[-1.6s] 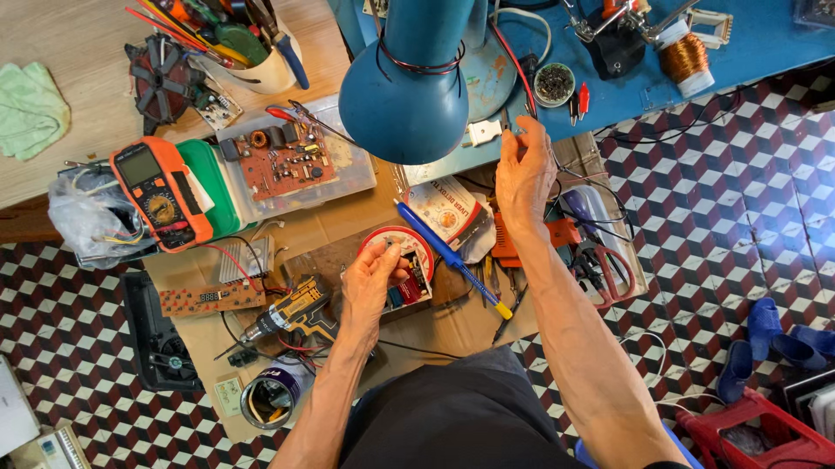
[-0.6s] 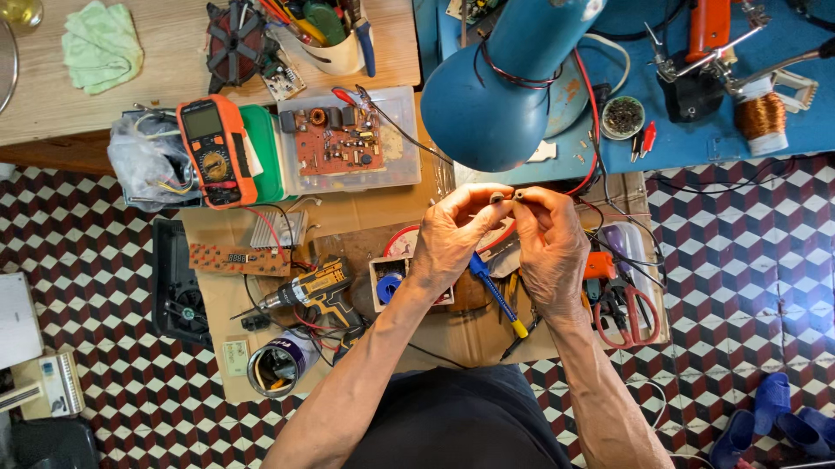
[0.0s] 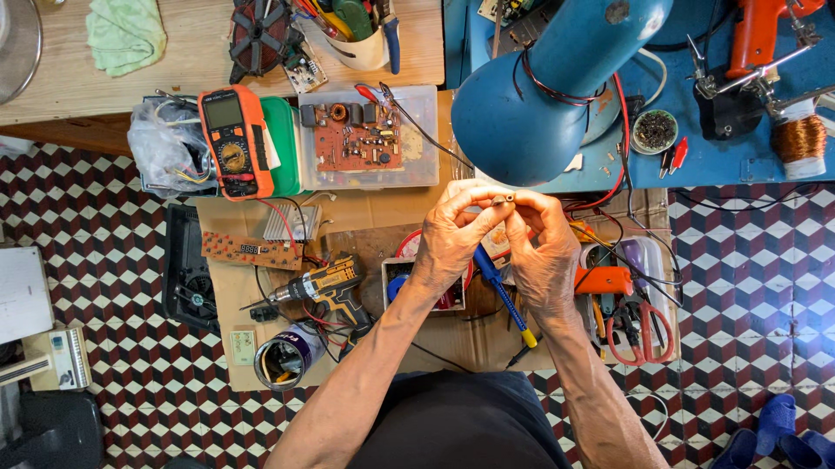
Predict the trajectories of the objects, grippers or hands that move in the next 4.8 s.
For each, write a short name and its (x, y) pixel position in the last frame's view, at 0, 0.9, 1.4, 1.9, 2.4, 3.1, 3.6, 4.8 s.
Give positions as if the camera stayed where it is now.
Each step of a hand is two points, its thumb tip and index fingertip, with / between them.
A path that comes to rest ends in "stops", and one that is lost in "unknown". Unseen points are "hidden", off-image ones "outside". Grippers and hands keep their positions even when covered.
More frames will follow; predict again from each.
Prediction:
short black rubber nozzle tip: (498, 201) (485, 190) hidden hidden hidden (495, 197) (495, 200) hidden
dark rubber tube piece: (509, 198) (493, 189) hidden hidden hidden (519, 203) (514, 202) hidden
left hand: (503, 210)/(503, 195) (469, 182)/(479, 184) (489, 185)/(498, 188) (496, 188)/(503, 190) (495, 186)/(508, 185) (494, 206)/(495, 182) (495, 210)/(495, 184) (373, 291)/(374, 271)
right hand: (508, 213)/(515, 197) (497, 199)/(498, 178) (512, 197)/(513, 181) (520, 201)/(521, 185) (527, 197)/(524, 182) (536, 213)/(530, 199) (539, 208)/(527, 203) (405, 274)/(402, 259)

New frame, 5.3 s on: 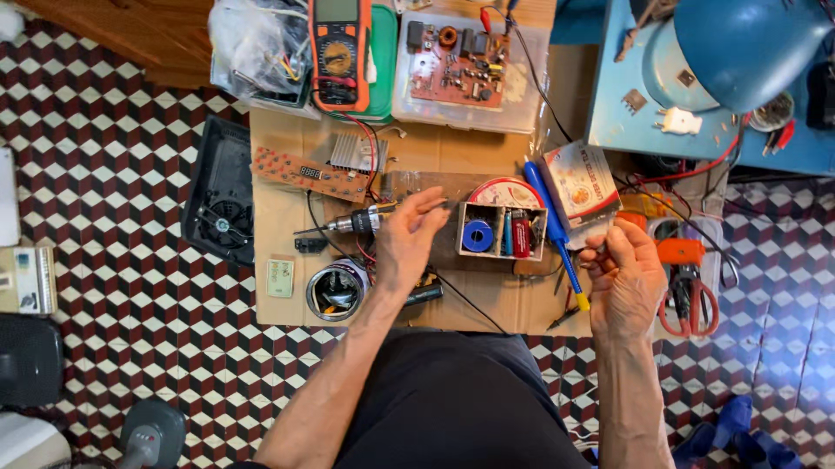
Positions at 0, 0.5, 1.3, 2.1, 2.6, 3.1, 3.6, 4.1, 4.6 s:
clear plastic parts box with lid: (470, 74) (470, 74) (470, 74) (470, 74) (472, 67) (470, 65) (473, 63) (480, 55) (486, 57)
brown circuit board with copper coil: (455, 66) (455, 66) (455, 66) (455, 66) (455, 66) (460, 50) (462, 48) (467, 40) (473, 38)
short black rubber nozzle tip: (446, 203) hidden hidden (436, 145) (443, 131) hidden hidden hidden hidden
dark rubber tube piece: (609, 224) (517, 277) (494, 267) hidden hidden hidden (502, 117) (485, 115) hidden
left hand: (443, 213)/(440, 190) (500, 281)/(500, 258) (477, 276)/(487, 267) (424, 138)/(422, 137) (432, 124)/(430, 126) (423, 109)/(424, 119) (417, 105)/(414, 108) (470, 125)/(473, 134) (469, 101)/(481, 91)
right hand: (617, 232)/(611, 223) (523, 290)/(512, 275) (506, 272)/(497, 270) (476, 111)/(473, 127) (476, 98)/(475, 122) (482, 75)/(477, 105) (502, 64)/(482, 100) (480, 82)/(482, 95) (481, 73)/(486, 83)

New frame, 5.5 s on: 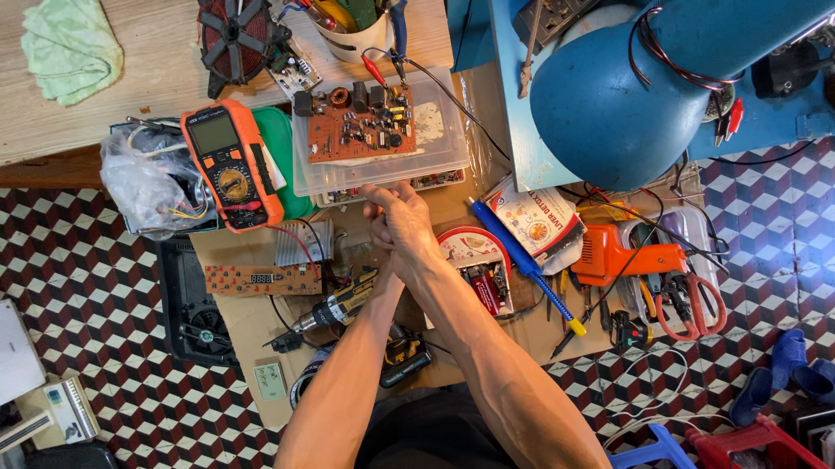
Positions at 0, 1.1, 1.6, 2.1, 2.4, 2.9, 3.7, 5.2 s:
red-handled scissors: (686, 294) (686, 294) (686, 294) (686, 294) (686, 294) (693, 282) (688, 296) (656, 241)
dark rubber tube piece: hidden (458, 380) (610, 407) (660, 350) (604, 342) (661, 320) (667, 202) (654, 195)
left hand: (385, 204)/(393, 188) (448, 391)/(440, 379) (605, 436)/(608, 411) (655, 367)/(646, 348) (602, 360)/(593, 343) (652, 341)/(641, 319) (649, 223)/(640, 208) (645, 211)/(633, 189)
right hand: (369, 189)/(378, 194) (534, 356)/(484, 322) (623, 400)/(604, 377) (792, 349)/(765, 326) (830, 301)/(800, 302) (702, 314)/(719, 288) (694, 320)/(675, 317) (666, 260)/(646, 269)

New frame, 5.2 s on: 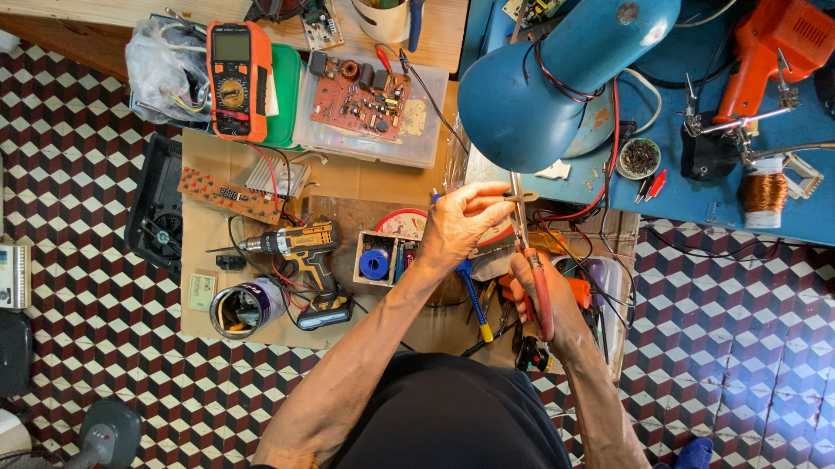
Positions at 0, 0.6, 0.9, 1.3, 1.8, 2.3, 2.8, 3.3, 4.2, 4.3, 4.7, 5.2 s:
blue desoldering pump: (467, 274) (467, 274) (467, 274) (467, 274) (467, 274) (467, 274) (467, 274) (467, 274) (467, 274) (467, 274) (454, 257) (457, 263)
red-handled scissors: (528, 251) (519, 246) (524, 248) (525, 255) (520, 255) (522, 249) (528, 252) (579, 330) (590, 352) (588, 340) (582, 356) (582, 356)
dark rubber tube piece: (519, 198) (516, 199) (515, 204) (522, 201) (516, 200) (512, 198) (518, 200) (515, 203) (430, 262) (417, 268) (383, 270) (359, 226)
left hand: (506, 207)/(508, 191) (498, 208)/(503, 197) (497, 213)/(501, 203) (507, 213)/(509, 198) (500, 209)/(502, 199) (504, 203)/(507, 195) (509, 202)/(514, 197) (496, 205)/(514, 206) (412, 265)/(413, 259) (401, 272)/(403, 266) (365, 277)/(370, 267) (341, 230)/(355, 225)
right hand: (517, 257)/(511, 270) (496, 266)/(524, 265) (492, 272)/(530, 261) (515, 260)/(504, 275) (510, 259)/(499, 279) (513, 252)/(504, 277) (517, 256)/(508, 284) (559, 346)/(597, 337) (573, 358)/(603, 343) (564, 346)/(590, 332) (451, 263)/(469, 246) (441, 274)/(458, 253)

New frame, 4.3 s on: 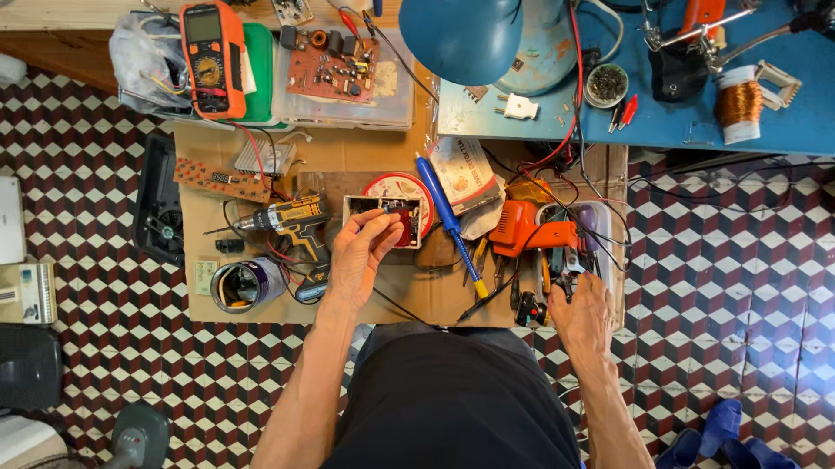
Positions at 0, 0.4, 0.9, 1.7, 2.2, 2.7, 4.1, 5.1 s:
blue desoldering pump: (450, 224) (438, 218) (440, 223) (459, 237) (488, 231) (494, 231) (491, 253) (481, 261)
red-handled scissors: (570, 271) (569, 288) stops
dark rubber tube piece: (394, 214) (360, 216) (332, 175) (394, 139) (421, 129) (431, 135) (459, 159) (433, 168)
left hand: (378, 218)/(381, 214) (342, 222)/(348, 216) (315, 179)/(329, 174) (376, 139)/(389, 138) (407, 129)/(418, 129) (419, 128)/(432, 133) (423, 124)/(461, 141) (422, 155)/(454, 164)
right hand: (551, 286)/(576, 271) (434, 218)/(449, 198) (425, 230)/(440, 207) (430, 250)/(447, 214) (465, 243)/(480, 206) (473, 238)/(484, 192) (465, 253)/(491, 220) (459, 261)/(473, 230)

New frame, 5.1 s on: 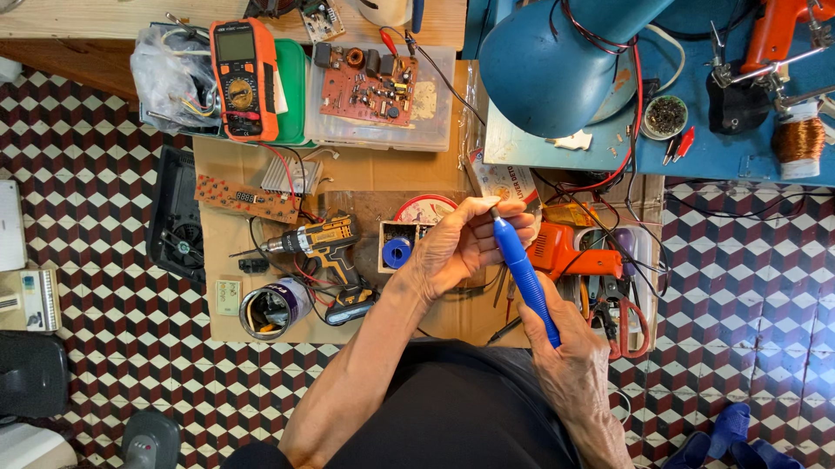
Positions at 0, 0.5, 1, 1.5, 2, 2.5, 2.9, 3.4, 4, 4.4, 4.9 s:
blue desoldering pump: (535, 300) (536, 303) (539, 304) (526, 266) (507, 250) (511, 249) (508, 247) (501, 239) (502, 261) (496, 264) (496, 280)
dark rubber tube piece: (494, 212) (499, 216) (510, 221) (532, 232) (503, 223) (506, 226) (501, 231) (490, 214) (465, 184) (458, 188) (455, 201)
left hand: (484, 201)/(517, 208) (490, 204)/(524, 211) (503, 206)/(536, 214) (525, 245)/(533, 219) (500, 227)/(503, 210) (500, 226)/(502, 211) (497, 234)/(497, 216) (483, 217)/(487, 200) (449, 181)/(468, 177) (442, 178)/(459, 181) (451, 186)/(470, 197)
right hand: (523, 310)/(535, 276) (522, 313)/(535, 279) (526, 310)/(543, 278) (508, 276)/(518, 256) (493, 255)/(505, 234) (496, 243)/(499, 234) (494, 240)/(499, 229) (489, 241)/(500, 220) (485, 269)/(499, 244) (487, 276)/(500, 242) (483, 287)/(495, 256)

